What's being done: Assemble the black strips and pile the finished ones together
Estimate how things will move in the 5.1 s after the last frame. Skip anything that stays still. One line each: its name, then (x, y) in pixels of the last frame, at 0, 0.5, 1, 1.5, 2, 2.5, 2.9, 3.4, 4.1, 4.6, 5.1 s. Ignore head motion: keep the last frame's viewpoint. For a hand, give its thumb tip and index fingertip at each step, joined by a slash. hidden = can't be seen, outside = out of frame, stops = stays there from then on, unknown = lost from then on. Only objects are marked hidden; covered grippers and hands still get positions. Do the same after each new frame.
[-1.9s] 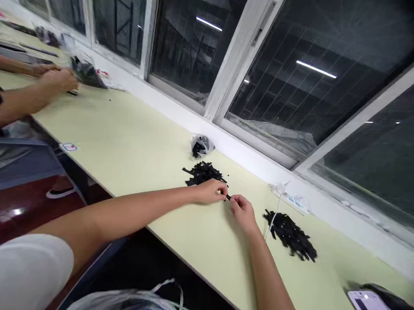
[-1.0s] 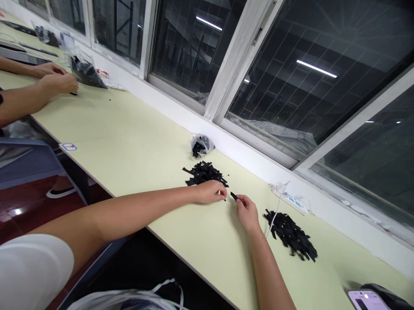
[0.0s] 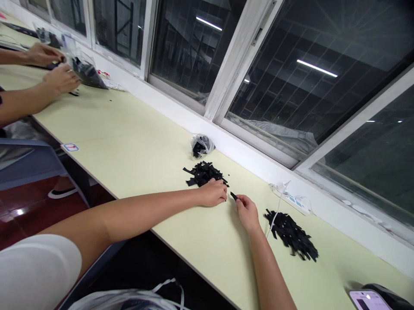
left hand: (225, 200)/(225, 204) (223, 203)/(223, 206) (225, 200)/(228, 199) (229, 197)/(229, 198) (221, 191)/(223, 193) (217, 194)/(217, 197) (215, 196)/(217, 198) (215, 196)/(218, 200) (228, 199)/(229, 200) stops

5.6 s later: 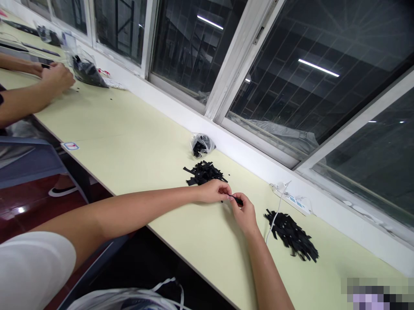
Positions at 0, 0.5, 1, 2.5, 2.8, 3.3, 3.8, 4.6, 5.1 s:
black fabric strip: (235, 198) (236, 198) (241, 194) (236, 198) (235, 199) (235, 199) (235, 201) (237, 198) (295, 218)
left hand: (232, 200)/(231, 198) (230, 197)/(230, 197) (222, 201)/(223, 204) (234, 196)/(231, 194) (233, 202)/(231, 193) (231, 201)/(230, 195) (231, 203)/(230, 196) (232, 200)/(231, 193) (225, 185)/(226, 182)
right hand: (231, 197)/(230, 198) (233, 197)/(232, 199) (241, 195)/(241, 197) (231, 196)/(231, 200) (231, 197)/(230, 200) (229, 198)/(229, 200) (230, 199)/(230, 203) (233, 197)/(234, 200) (297, 221)/(297, 220)

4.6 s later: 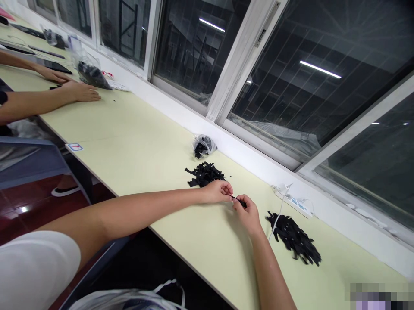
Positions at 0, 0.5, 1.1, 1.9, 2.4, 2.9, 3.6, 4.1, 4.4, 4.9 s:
black fabric strip: (239, 200) (298, 220) hidden hidden hidden hidden hidden hidden hidden hidden
black fabric strip: hidden hidden hidden (229, 205) (231, 200) (233, 196) (229, 195) (231, 199) stops
left hand: (233, 201)/(232, 195) (226, 186)/(228, 183) (223, 196)/(222, 197) (226, 208)/(233, 210) (228, 199)/(237, 194) (227, 203)/(231, 207) (225, 200)/(226, 207) (227, 200)/(228, 205) (226, 195)/(230, 196) (229, 188)/(235, 189)
right hand: (234, 199)/(235, 202) (299, 224)/(299, 223) (273, 207)/(277, 203) (235, 208)/(233, 209) (234, 204)/(235, 204) (230, 201)/(235, 200) (229, 201)/(229, 199) (230, 201)/(232, 199) (232, 201)/(231, 201) (236, 199)/(234, 199)

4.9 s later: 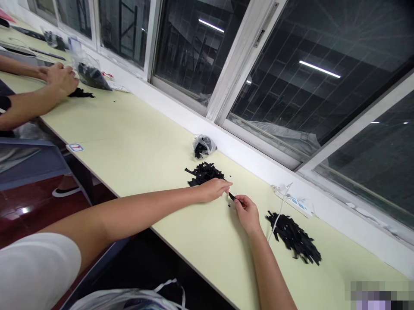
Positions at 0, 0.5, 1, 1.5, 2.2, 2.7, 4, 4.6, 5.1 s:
left hand: (228, 188)/(234, 189) (229, 198)/(231, 199) (230, 199)/(229, 198) (229, 196)/(230, 195) (231, 192)/(231, 197) (231, 193)/(231, 198) (231, 197)/(232, 200) (230, 198)/(231, 199) (228, 198)/(229, 199)
right hand: (235, 199)/(234, 199) (234, 198)/(237, 196) (232, 198)/(234, 196) (232, 198)/(235, 196) (230, 205)/(228, 206) (230, 207)/(228, 206) (236, 198)/(239, 197) (235, 199)/(236, 198) (229, 201)/(234, 197)

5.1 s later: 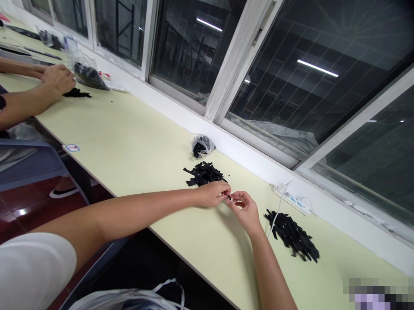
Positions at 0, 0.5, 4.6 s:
black fabric strip: (229, 197) (271, 202) hidden
right hand: (228, 200)/(232, 196) (277, 203)/(278, 203) unknown

